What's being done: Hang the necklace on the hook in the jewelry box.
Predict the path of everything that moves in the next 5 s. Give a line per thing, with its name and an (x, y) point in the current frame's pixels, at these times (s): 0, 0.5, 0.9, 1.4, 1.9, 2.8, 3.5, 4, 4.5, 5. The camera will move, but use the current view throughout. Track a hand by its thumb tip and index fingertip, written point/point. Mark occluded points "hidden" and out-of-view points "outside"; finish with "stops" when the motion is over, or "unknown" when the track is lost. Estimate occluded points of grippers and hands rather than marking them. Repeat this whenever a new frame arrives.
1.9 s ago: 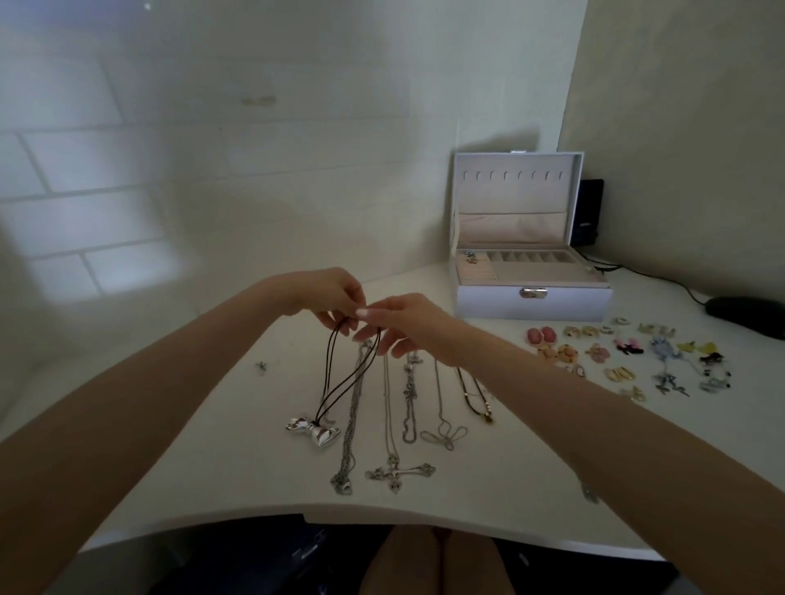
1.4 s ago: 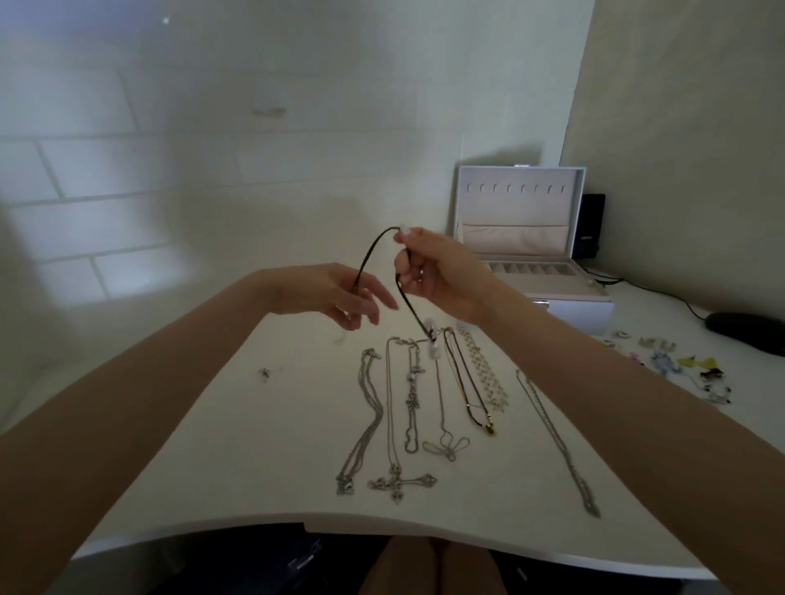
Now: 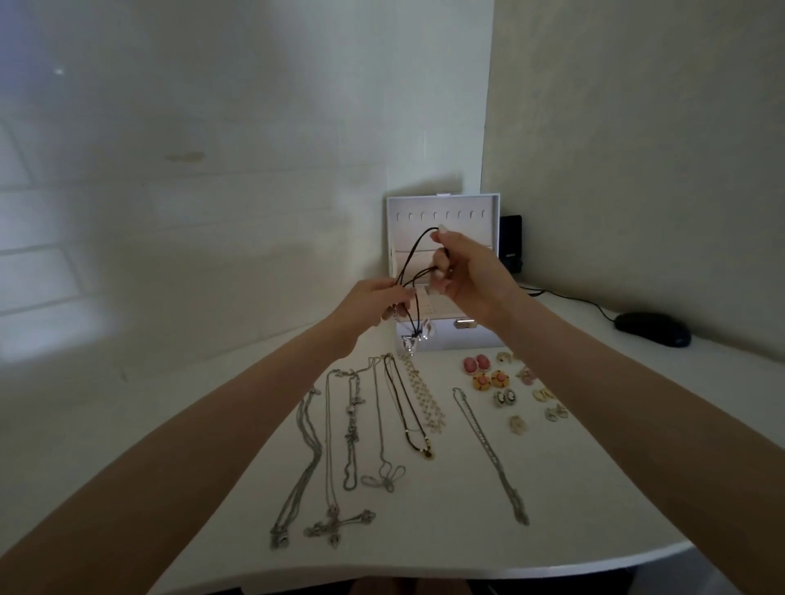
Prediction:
black cord necklace with silver bow pendant: (413, 288) (423, 308) (412, 279) (404, 267) (423, 267) (421, 271) (413, 271) (413, 259) (406, 242) (404, 240)
left hand: (413, 293)/(410, 305) (432, 325)/(434, 331) (399, 289)/(408, 284) (389, 241)/(395, 241) (413, 230)/(417, 224) (400, 226)/(399, 222) (386, 202)/(388, 191) (391, 222)/(385, 220) (391, 271)/(400, 257) (397, 267)/(402, 265)
right hand: (436, 236)/(431, 242) (423, 251)/(421, 220) (439, 252)/(426, 240) (434, 276)/(430, 284) (415, 239)/(414, 236) (405, 232)/(408, 228) (407, 216)/(406, 218) (414, 233)/(415, 224) (403, 261)/(401, 259) (402, 273)/(400, 268)

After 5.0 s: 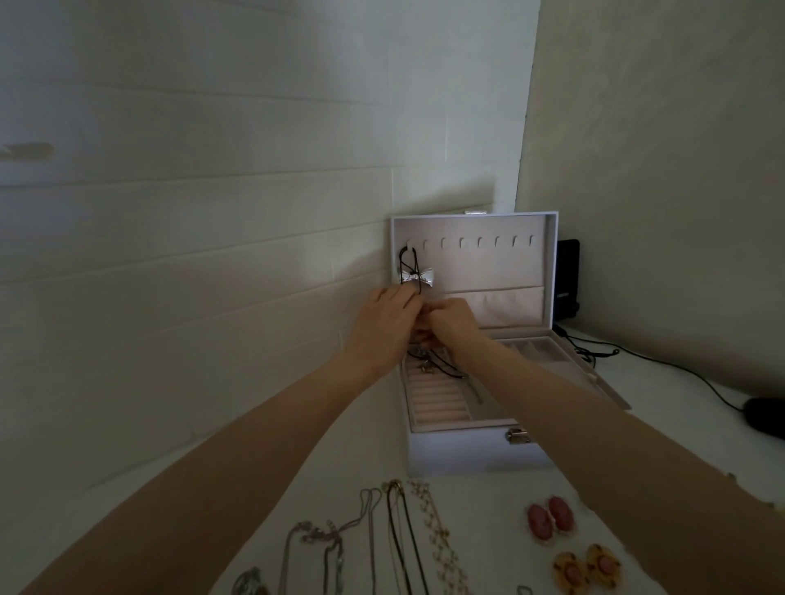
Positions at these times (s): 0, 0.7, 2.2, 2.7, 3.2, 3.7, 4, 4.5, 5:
left hand: (408, 322)/(413, 315) (389, 324)/(406, 306) (401, 341)/(421, 313) (402, 332)/(423, 296) (417, 312)/(430, 280) (420, 309)/(420, 283) (418, 300)/(421, 290) (411, 301)/(420, 292) (419, 294)/(427, 281)
right hand: (414, 327)/(411, 322) (408, 310)/(406, 310) (430, 318)/(419, 319) (435, 322)/(425, 327) (473, 291)/(477, 292) (471, 270)/(466, 272) (463, 296)/(454, 293) (448, 309)/(449, 310) (448, 301)/(446, 303)

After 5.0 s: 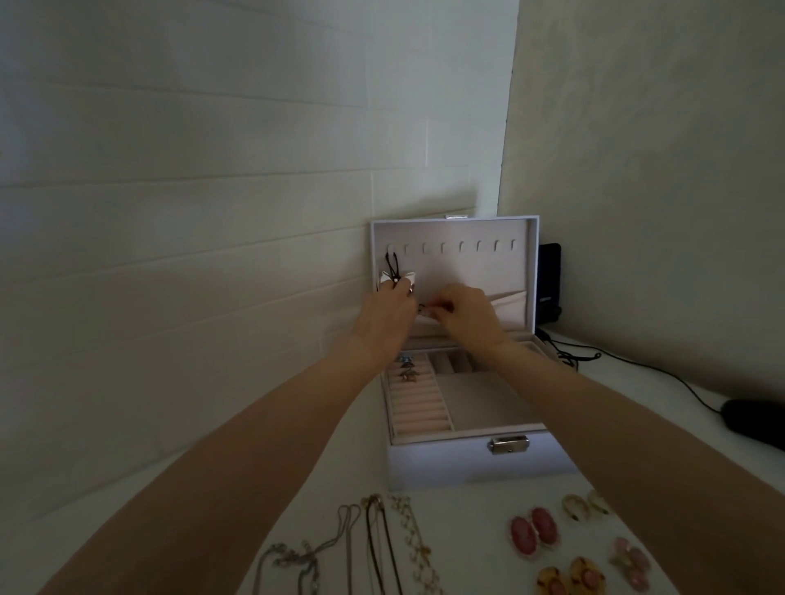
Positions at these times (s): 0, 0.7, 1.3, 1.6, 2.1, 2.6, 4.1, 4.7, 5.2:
long silver chain with small pendant: outside outside outside outside outside outside (425, 285) (456, 327) (451, 307)
left hand: (400, 300)/(409, 286) (409, 325)/(410, 305) (401, 318)/(413, 299) (390, 344)/(397, 330) outside/(215, 567) outside (412, 166)/(415, 206) (425, 249)/(426, 260) (415, 236)/(413, 252)
right hand: (430, 307)/(429, 308) (422, 327)/(418, 325) (444, 313)/(428, 301) (432, 328)/(415, 315) (411, 395)/(393, 395) (400, 415)/(381, 426) (431, 149)/(420, 176) (439, 245)/(437, 259) (431, 239)/(424, 245)

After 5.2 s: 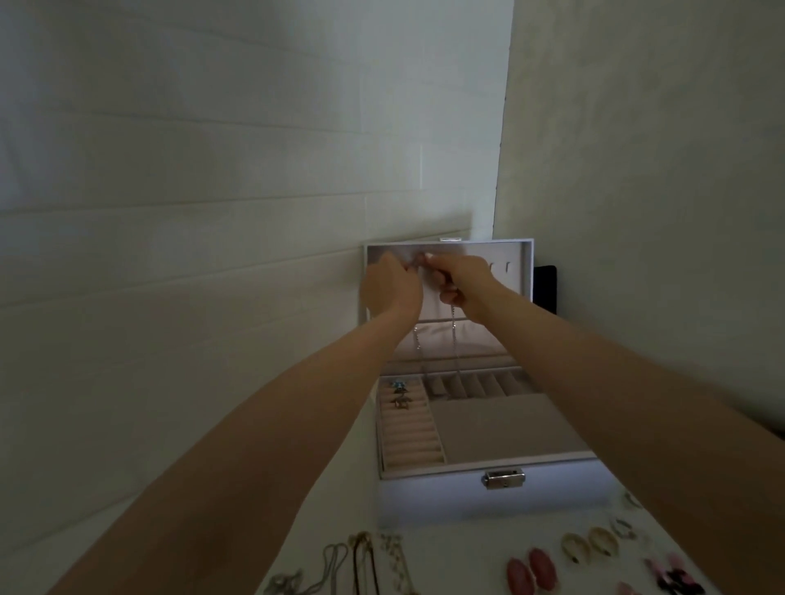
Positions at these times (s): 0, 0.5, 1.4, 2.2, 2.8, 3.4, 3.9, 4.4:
long silver chain with small pendant: (446, 329) (443, 332) (424, 320) (431, 321) (433, 314) (425, 305) (420, 311) (420, 311)
left hand: (409, 258)/(407, 274) (410, 267)/(402, 278) (416, 287)/(415, 295) (417, 363)/(431, 319) (420, 360)/(431, 315) (423, 357)/(429, 319) (413, 388)/(419, 378) outside/(284, 549)
right hand: (425, 262)/(418, 268) (425, 264)/(426, 275) (431, 303)/(427, 312) (453, 339)/(459, 342) (469, 292)/(468, 300) (448, 316)/(447, 310) (449, 359)/(431, 341) (415, 435)/(386, 430)

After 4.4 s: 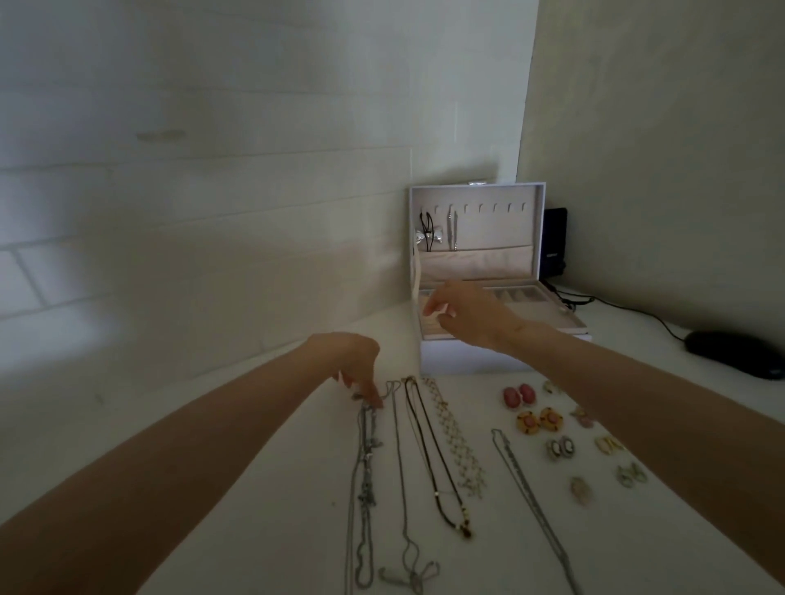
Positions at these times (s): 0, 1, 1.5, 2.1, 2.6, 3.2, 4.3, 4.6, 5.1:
silver chain necklace with charms: (367, 491) (373, 477) (376, 458) (408, 301) (442, 304) (438, 277) (453, 300) (451, 298) (457, 288)
left hand: (383, 404)/(360, 381) (375, 413)/(374, 404) (373, 372)/(369, 370) (387, 315)/(374, 315) (439, 307)/(420, 327) (441, 269)/(457, 276) (451, 287)/(455, 268) (445, 283)/(449, 264) (459, 260)/(458, 247)
right hand: (446, 313)/(426, 312) (401, 363)/(389, 365) (378, 389)/(366, 366) (421, 305)/(418, 321) (461, 242)/(455, 258) (435, 236)/(414, 245) (451, 272)/(452, 277) (457, 287)/(453, 271) (465, 267)/(463, 259)

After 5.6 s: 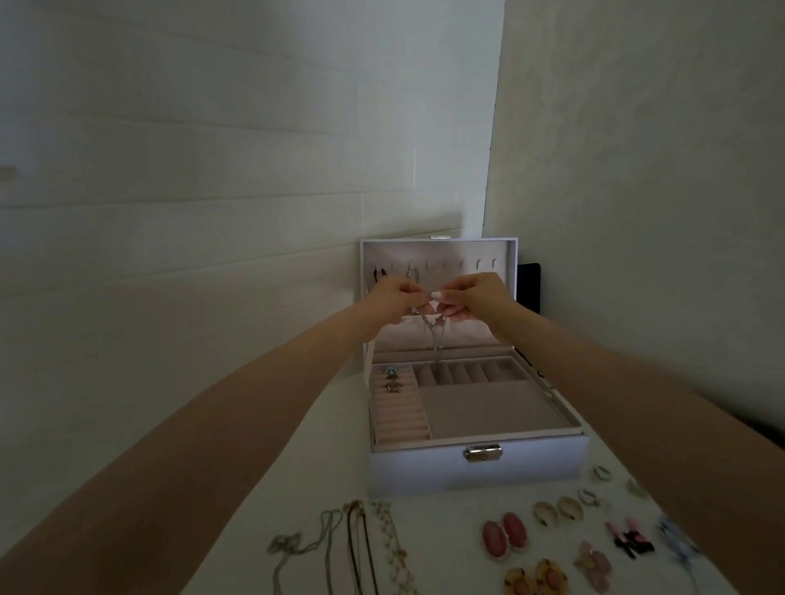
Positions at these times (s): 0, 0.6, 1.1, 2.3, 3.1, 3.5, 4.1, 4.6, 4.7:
silver chain necklace with charms: (434, 325) (439, 301) (434, 309) (432, 306) (437, 297) stops
left hand: (428, 297)/(429, 304) (423, 258)/(418, 266) (421, 272)/(418, 276) (423, 321)/(418, 317) (425, 328)/(425, 304) (430, 339)/(429, 326) (419, 353)/(422, 337) (342, 452)/(324, 458) (327, 506)/(303, 494)
right hand: (434, 298)/(436, 298) (441, 257)/(444, 260) (437, 281)/(443, 281) (440, 331)/(443, 326) (448, 328)/(451, 326) (455, 297)/(454, 291) (455, 334)/(441, 327) (417, 391)/(400, 394) (415, 407)/(395, 410)

